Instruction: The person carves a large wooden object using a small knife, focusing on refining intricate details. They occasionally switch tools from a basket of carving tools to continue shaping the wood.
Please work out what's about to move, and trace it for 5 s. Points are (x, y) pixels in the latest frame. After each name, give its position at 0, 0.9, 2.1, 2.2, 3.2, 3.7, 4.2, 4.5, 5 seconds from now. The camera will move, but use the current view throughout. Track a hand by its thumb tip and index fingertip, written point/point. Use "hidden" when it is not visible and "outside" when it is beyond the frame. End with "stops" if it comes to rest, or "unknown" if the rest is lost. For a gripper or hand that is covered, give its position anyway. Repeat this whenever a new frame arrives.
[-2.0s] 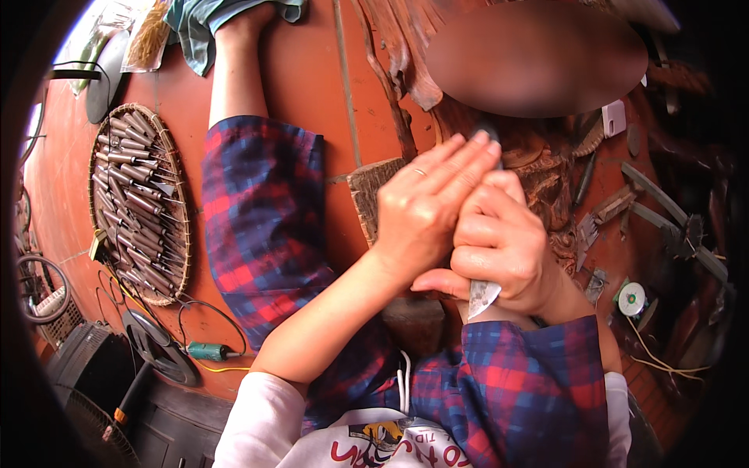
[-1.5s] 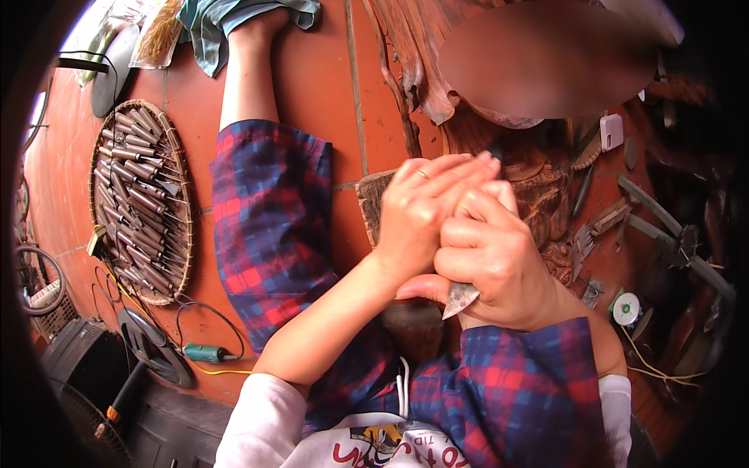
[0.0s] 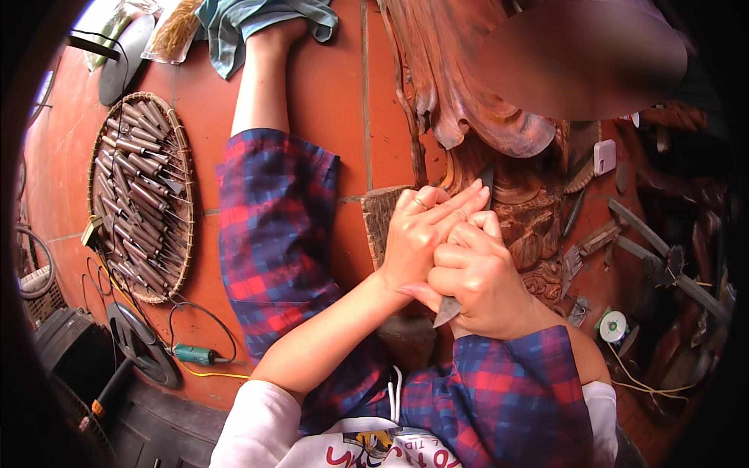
flat steel carving knife: (465, 246) (541, 235) (568, 273) (569, 277) (423, 225) (414, 215) (440, 222) (440, 223) (431, 220)
rough wooden support block: (379, 228) (379, 228) (399, 244) (377, 229) stops
left hand: (467, 218)/(482, 186) (401, 200)/(391, 174) (396, 191)/(384, 198) (423, 196)/(421, 189) (447, 201)/(450, 170) (452, 203)/(449, 169) (445, 211)/(445, 182) (456, 220)/(451, 202) (447, 200)/(448, 165)
right hand: (410, 293)/(433, 283) (456, 320)/(485, 309) (507, 278)/(528, 259) (508, 293)/(530, 277) (368, 265)/(389, 231) (373, 241)/(393, 219) (419, 200)/(434, 192) (400, 200)/(419, 198) (376, 280)/(396, 255)

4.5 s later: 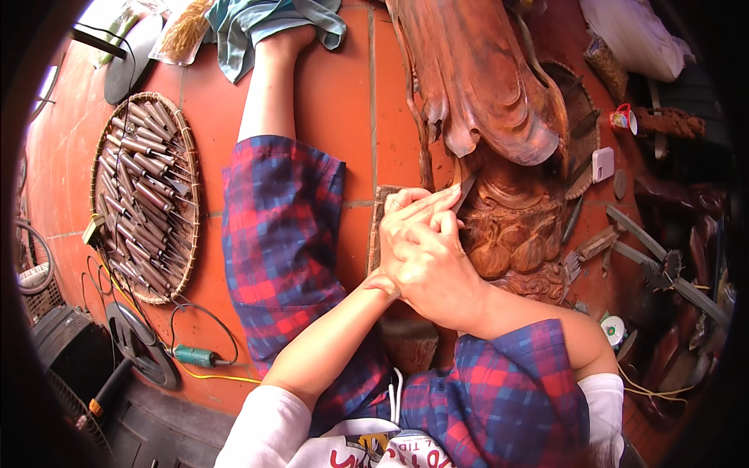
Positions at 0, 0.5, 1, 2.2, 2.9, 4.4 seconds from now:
flat steel carving knife: (438, 228) (429, 225) (455, 244) (459, 238) (470, 241) (448, 236)
left hand: (454, 224)/(449, 207) (445, 205)/(446, 171) (465, 231)/(469, 191) (467, 216)/(473, 175) (467, 217)/(470, 170) (454, 217)/(458, 181)
right hand: (398, 206)/(418, 204) (377, 285)/(396, 259) (386, 298)/(416, 278) (413, 306)/(433, 280) (423, 303)/(454, 285) (407, 293)/(424, 275)

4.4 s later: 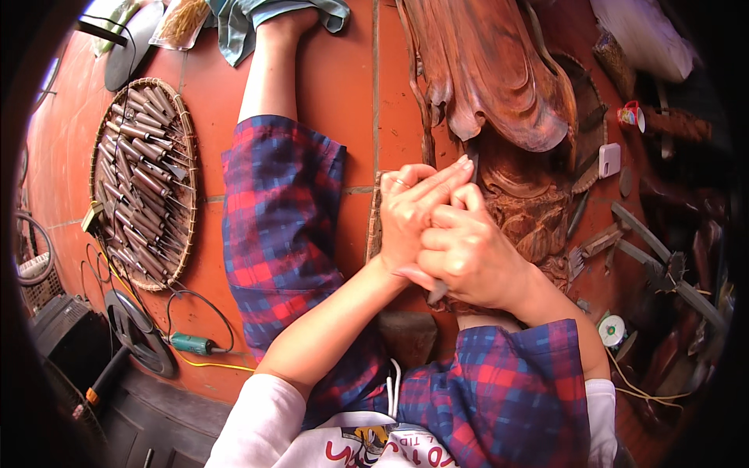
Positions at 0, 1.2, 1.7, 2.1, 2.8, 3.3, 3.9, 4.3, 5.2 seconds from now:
flat steel carving knife: (454, 225) (515, 244) (581, 259) (529, 220) (518, 221) (498, 225) (505, 223) (493, 229) (511, 224)
left hand: (460, 206)/(465, 170) (497, 255)/(493, 231) (511, 242)/(501, 226) (503, 235)/(516, 173) (486, 215)/(503, 154) (472, 223)/(486, 168) (472, 206)/(493, 154) (455, 213)/(484, 158) (472, 198)/(503, 153)
right hand: (410, 282)/(428, 264) (473, 299)/(489, 248) (545, 238)/(550, 205) (521, 239)/(519, 226) (500, 221)/(497, 208) (489, 230)/(483, 217) (489, 220)/(483, 203) (483, 230)/(476, 213) (500, 217)/(493, 197)

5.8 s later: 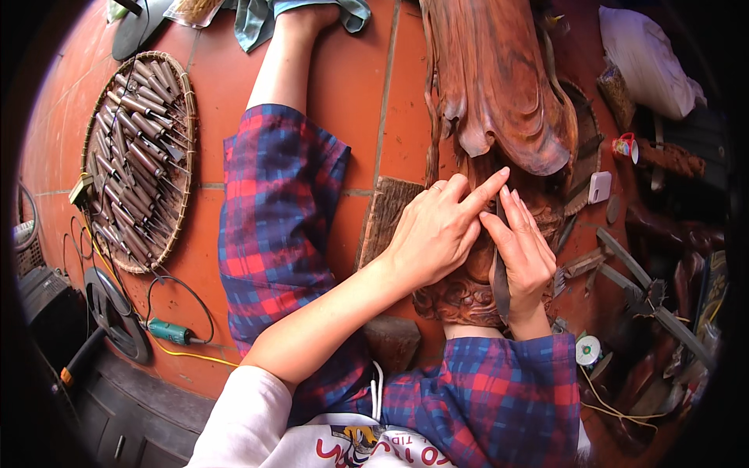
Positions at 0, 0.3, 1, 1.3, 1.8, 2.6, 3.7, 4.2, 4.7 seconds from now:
flat steel carving knife: (500, 240) (473, 242) (535, 253) (528, 224) (519, 234) (525, 275) (444, 241) (431, 227) (451, 237)
left hand: (475, 216)/(505, 168) (457, 215)/(484, 170) (464, 226)/(496, 179) (481, 225)/(507, 180) (477, 227)/(506, 183) (501, 283)/(512, 261) (487, 215)/(481, 184) (458, 214)/(467, 172) (466, 228)/(476, 182)
right hand: (488, 231)/(486, 211) (467, 234)/(465, 213) (511, 249)/(510, 231) (506, 225)/(533, 218) (500, 223)/(523, 235) (552, 307)/(578, 223) (386, 311)/(401, 289) (382, 271)/(396, 254) (395, 291)/(402, 262)

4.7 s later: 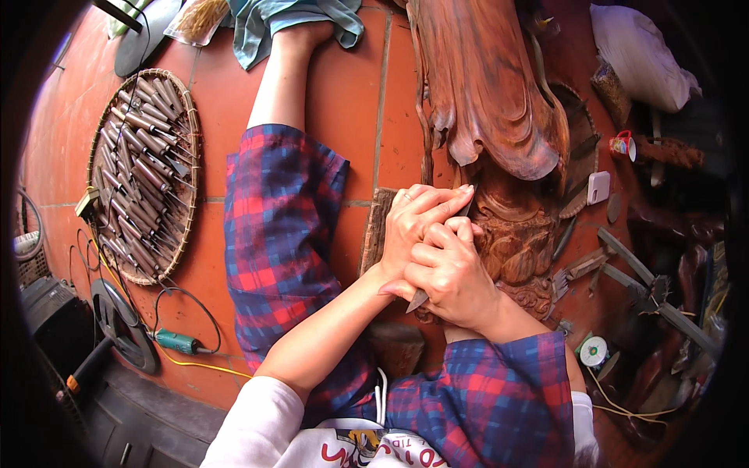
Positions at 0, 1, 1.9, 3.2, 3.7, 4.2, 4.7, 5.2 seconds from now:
flat steel carving knife: (447, 243) (461, 248) (463, 249) (498, 254) (494, 253) (490, 259) (469, 250) (476, 258)
left hand: (462, 233)/(470, 188) (471, 228)/(472, 184) (464, 222)/(467, 185) (486, 244)/(499, 197) (482, 246)/(497, 211) (478, 242)/(493, 207) (463, 232)/(479, 199) (478, 248)/(489, 211)
right hand: (394, 297)/(400, 269) (417, 298)/(434, 286) (420, 293)/(439, 285) (457, 286)/(483, 289) (439, 299)/(474, 296) (439, 301)/(469, 293) (421, 295)/(447, 285) (423, 303)/(450, 293)

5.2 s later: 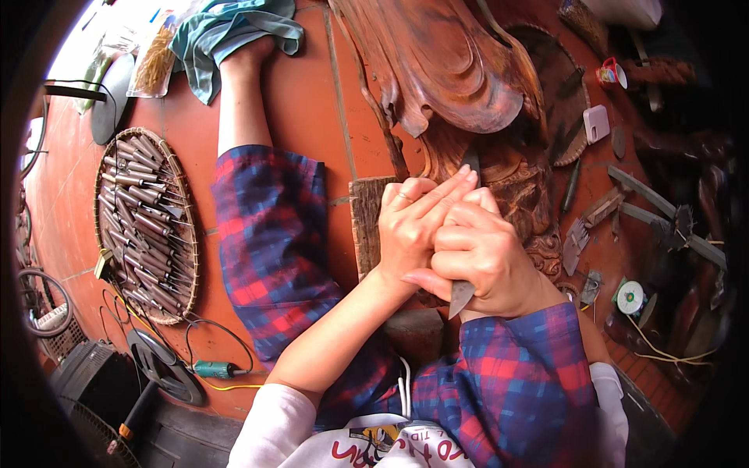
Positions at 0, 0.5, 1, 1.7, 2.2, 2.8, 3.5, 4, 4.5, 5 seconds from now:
flat steel carving knife: (463, 232) (443, 220) (506, 224) (629, 182) (569, 242) (574, 229) (542, 244) (540, 224) (535, 215) (543, 203)
rough wooden support block: (366, 232) (366, 232) (366, 232) (386, 239) (376, 235) (374, 227) stops
left hand: (466, 220)/(470, 177) (452, 213)/(455, 171) (489, 256)/(484, 236) (380, 196)/(343, 207) (376, 218)/(342, 223) (439, 195)/(428, 171) (497, 251)/(501, 180) (507, 246)/(502, 166) (522, 246)/(499, 151) (527, 246)/(503, 148)
right hand: (412, 290)/(440, 275) (386, 275)/(411, 255) (480, 272)/(462, 228) (657, 177)/(609, 131) (565, 235)/(534, 189) (555, 226)/(542, 204) (516, 246)/(516, 229) (521, 229)/(511, 210) (515, 217)/(512, 197) (527, 208)/(518, 196)

